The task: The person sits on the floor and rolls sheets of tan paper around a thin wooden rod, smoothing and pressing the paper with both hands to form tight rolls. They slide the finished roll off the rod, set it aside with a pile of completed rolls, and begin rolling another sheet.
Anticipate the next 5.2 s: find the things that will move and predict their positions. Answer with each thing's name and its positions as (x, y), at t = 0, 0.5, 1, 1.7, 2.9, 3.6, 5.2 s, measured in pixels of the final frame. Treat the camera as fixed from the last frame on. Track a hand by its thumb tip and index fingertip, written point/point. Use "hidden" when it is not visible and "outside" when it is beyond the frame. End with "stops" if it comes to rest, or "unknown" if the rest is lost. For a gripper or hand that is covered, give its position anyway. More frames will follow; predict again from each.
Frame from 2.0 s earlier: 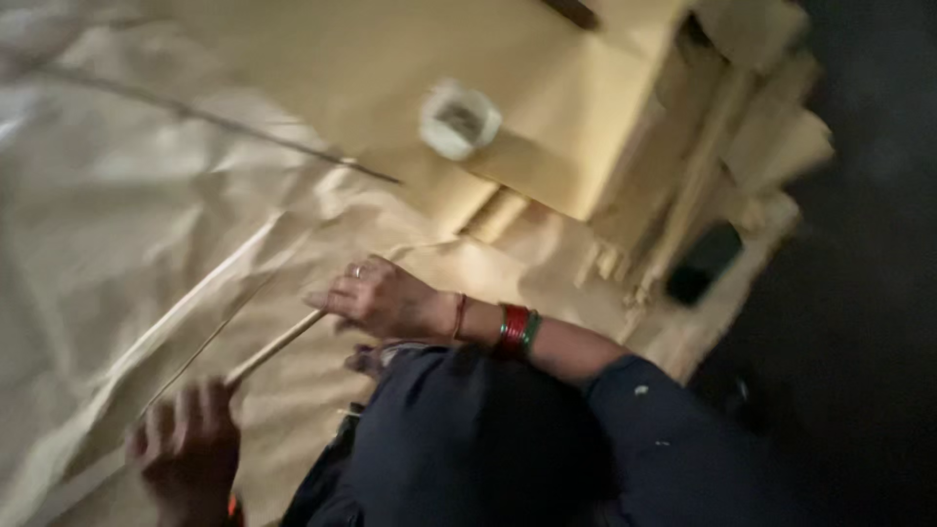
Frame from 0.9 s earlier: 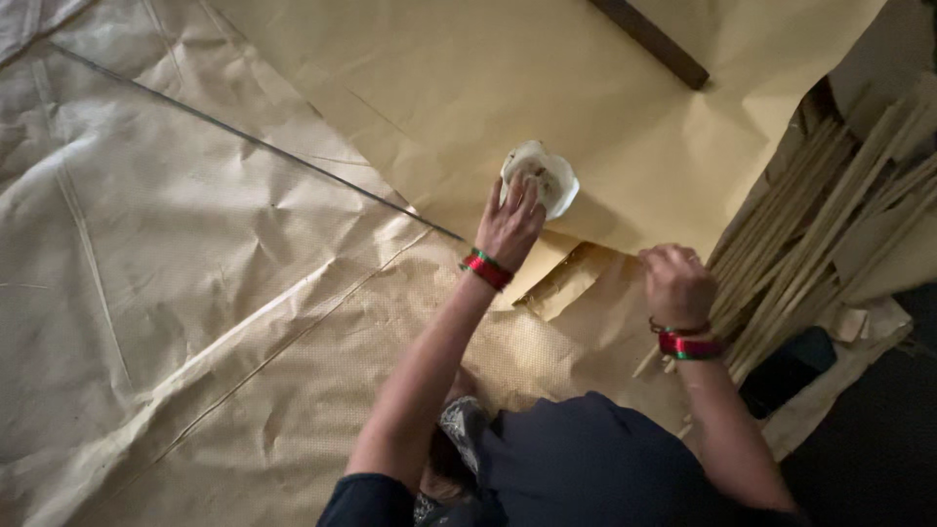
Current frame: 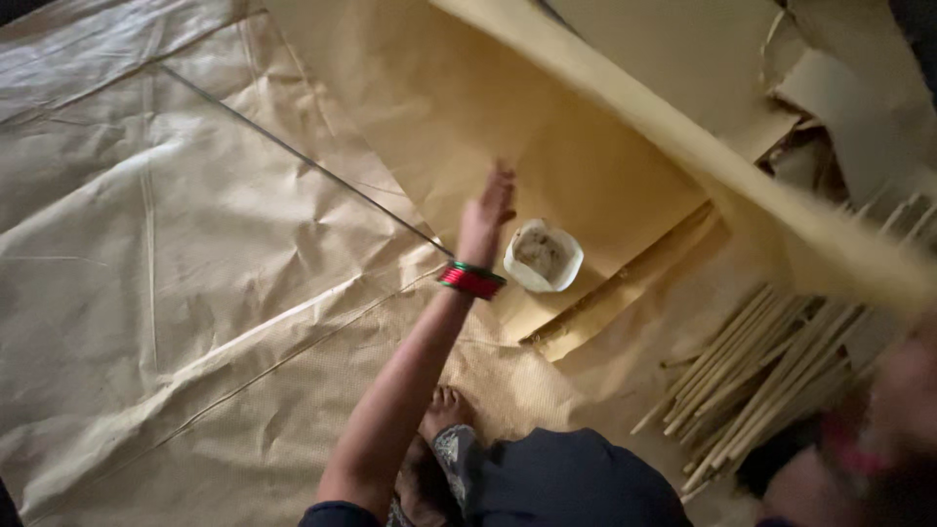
tan paper sheet: (659, 124) (530, 247) (795, 80) (199, 299) (171, 360) (141, 382) outside
thin dark rod: (305, 161) (305, 161) (305, 161) hidden (404, 156) (369, 147) (215, 407)
left hand: (506, 183)/(506, 159) (392, 20)/(364, 35) outside outside (248, 451)/(273, 442) outside outside
right hand: (853, 295)/(847, 288) (814, 402)/(811, 400) (929, 239)/(933, 222) (517, 388)/(498, 386) (461, 215)/(464, 187) (441, 213)/(441, 211) (360, 326)/(342, 322)

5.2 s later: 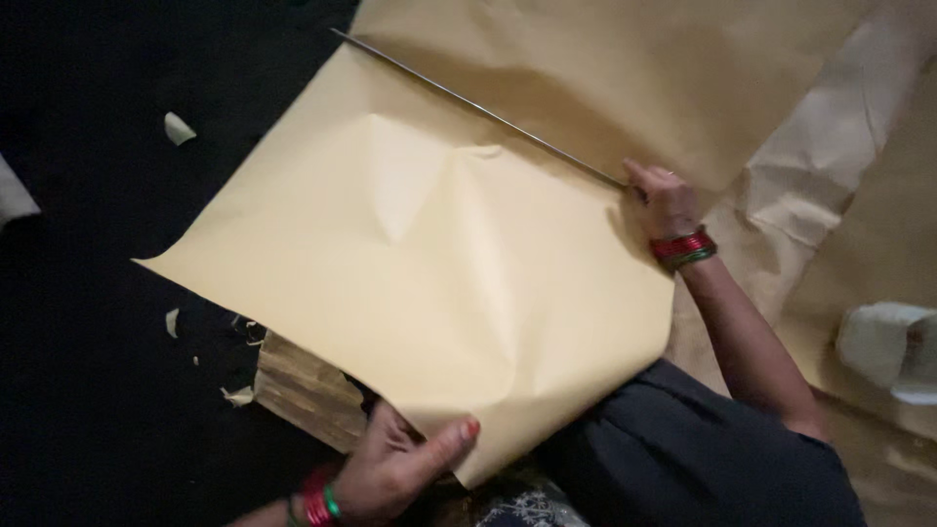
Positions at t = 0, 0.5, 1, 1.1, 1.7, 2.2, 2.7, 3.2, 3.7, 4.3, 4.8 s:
tan paper sheet: (483, 205) (641, 36) (586, 49) (577, 40) (621, 34) (624, 38) (619, 67) (600, 111) (600, 119) (576, 133) (572, 138)
thin dark rod: (483, 111) (509, 145) (537, 180) (534, 178) hidden hidden hidden hidden hidden hidden hidden
left hand: (459, 424)/(470, 398) outside outside (553, 14)/(564, 11) (484, 127)/(482, 128) (516, 159)/(492, 120) (570, 191)/(554, 141) (548, 201)/(547, 195) (446, 171)/(434, 161) (522, 189)/(518, 179) (491, 176)/(486, 176)
right hand: (635, 183)/(629, 164) (653, 282)/(660, 268) (569, 262)/(600, 219) (584, 260)/(600, 219) (699, 201)/(705, 191) (689, 200)/(738, 156) (611, 216)/(633, 176) (597, 213)/(596, 195) (711, 235)/(740, 226) (576, 196)/(578, 202) (618, 222)/(628, 220)

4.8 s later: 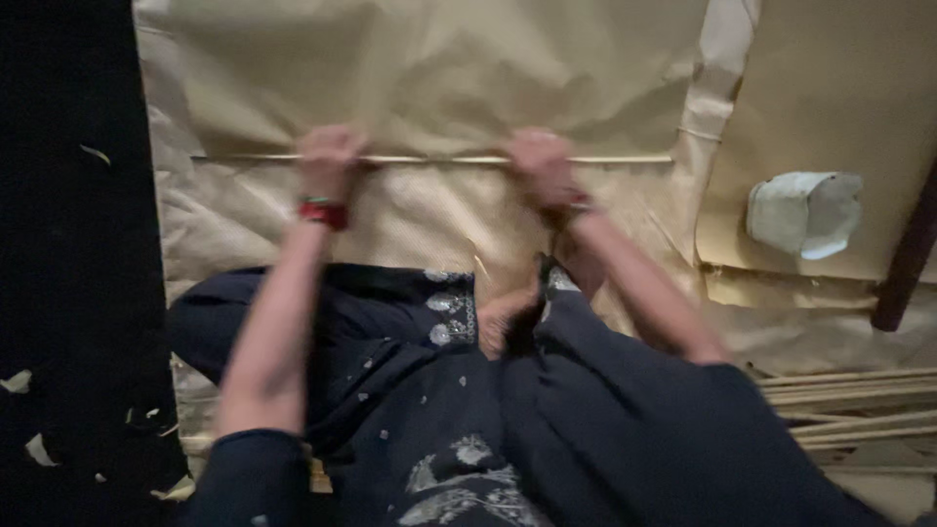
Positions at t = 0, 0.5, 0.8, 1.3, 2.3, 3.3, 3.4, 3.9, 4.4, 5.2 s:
tan paper sheet: (432, 76) (447, 81) (453, 83) (466, 68) (431, 93) (443, 92) (444, 96) (433, 100) (449, 99) (449, 96)
left hand: (357, 143)/(352, 146) (286, 141)/(274, 142) (397, 150)/(390, 145) (402, 134)/(406, 124) (285, 160)/(250, 155) (423, 154)/(413, 146) (399, 153)/(392, 140) (284, 166)/(269, 162) (284, 152)/(281, 157) (304, 166)/(283, 155)
right hand: (509, 157)/(518, 153) (587, 162)/(600, 155) (478, 155)/(473, 149) (465, 151)/(461, 143) (593, 160)/(612, 151) (460, 149)/(459, 146) (487, 152)/(481, 146) (606, 166)/(618, 155) (615, 164)/(625, 167) (552, 168)/(564, 157)

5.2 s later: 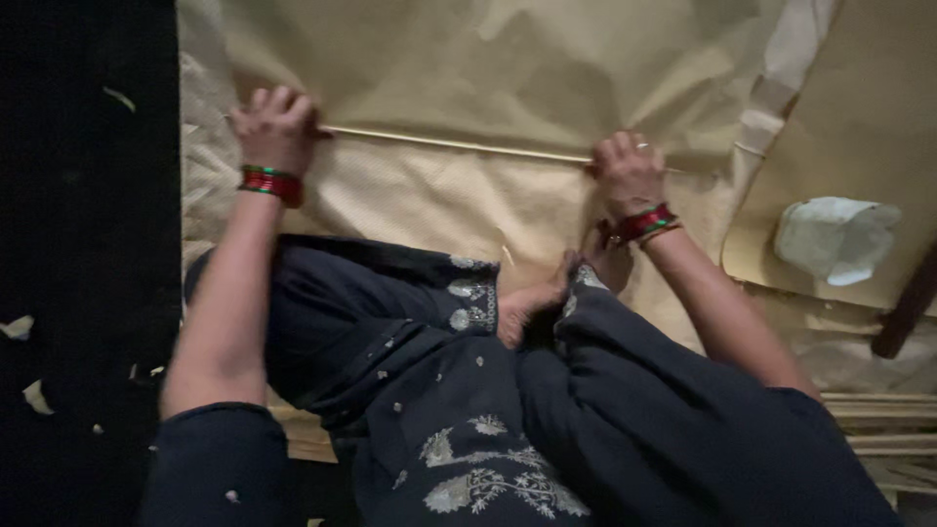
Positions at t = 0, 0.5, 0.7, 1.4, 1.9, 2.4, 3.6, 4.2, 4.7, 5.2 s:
tan paper sheet: (490, 76) (479, 72) (483, 75) (491, 63) (492, 67) (501, 69) (487, 62) (475, 116) (502, 116) (475, 83)
left hand: (330, 130)/(310, 117) (306, 126)/(292, 124) (304, 116)/(298, 119) (358, 116)/(294, 89) (359, 89)/(285, 60) (465, 96)/(455, 77) (472, 121)/(466, 106) (472, 165)/(466, 148) (484, 183)/(483, 165) (478, 143)/(473, 130)
right hand: (583, 163)/(598, 154) (642, 165)/(656, 159) (652, 166)/(657, 166) (601, 155)/(669, 132) (602, 114)/(683, 101) (617, 81)/(693, 71) (550, 16)/outside (534, 97)/(584, 62) (542, 152)/(601, 116) (564, 41)/(626, 9)

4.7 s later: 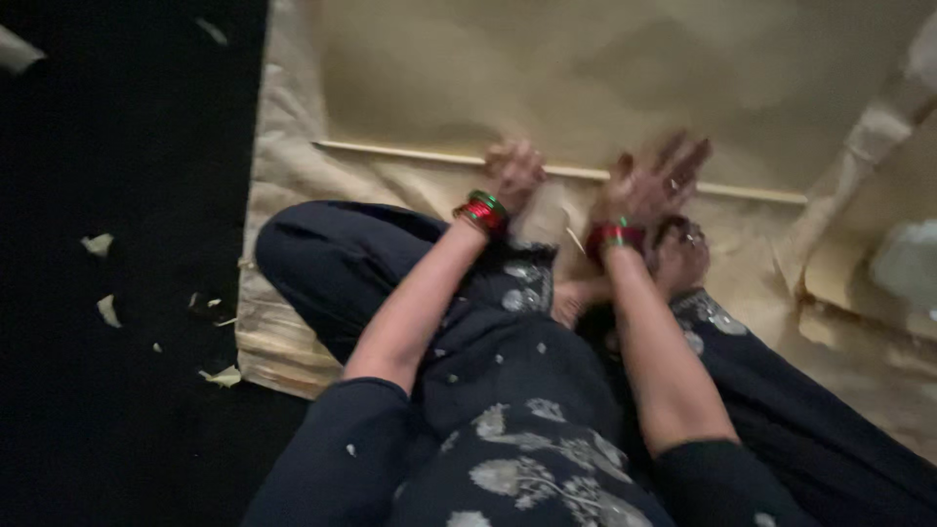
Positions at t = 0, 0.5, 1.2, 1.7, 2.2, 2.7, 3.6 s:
tan paper sheet: (586, 88) (563, 47) (606, 42) (571, 100) (589, 67) (596, 93) (589, 130)
left hand: (552, 159)/(555, 139) (553, 115)/(551, 100) (568, 106)/(560, 86) (541, 157)/(536, 146) (562, 99)/(560, 84) (567, 129)/(565, 108) (564, 133)/(556, 106)
right hand: (623, 132)/(697, 99) (673, 9)/outside (695, 26)/outside (661, 108)/(739, 63) (690, 25)/outside (684, 51)/(774, 7) (673, 30)/outside

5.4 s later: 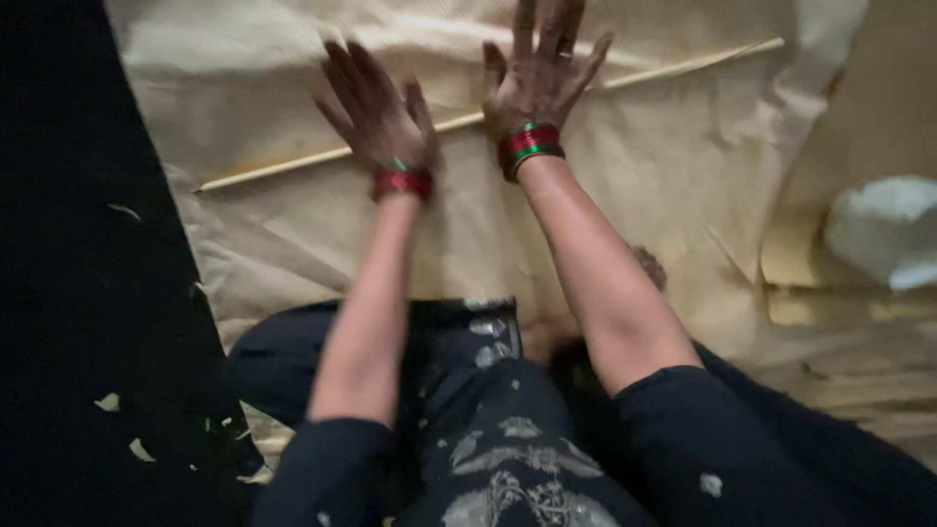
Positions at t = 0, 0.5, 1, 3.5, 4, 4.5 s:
tan paper sheet: (483, 117) (463, 73) (467, 125) (432, 195) (438, 169) (424, 185)
left hand: (407, 70)/(342, 30) (461, 34)/outside (446, 123)/(428, 100) (426, 186)/(397, 166) (433, 161)/(406, 153) (402, 182)/(378, 176)

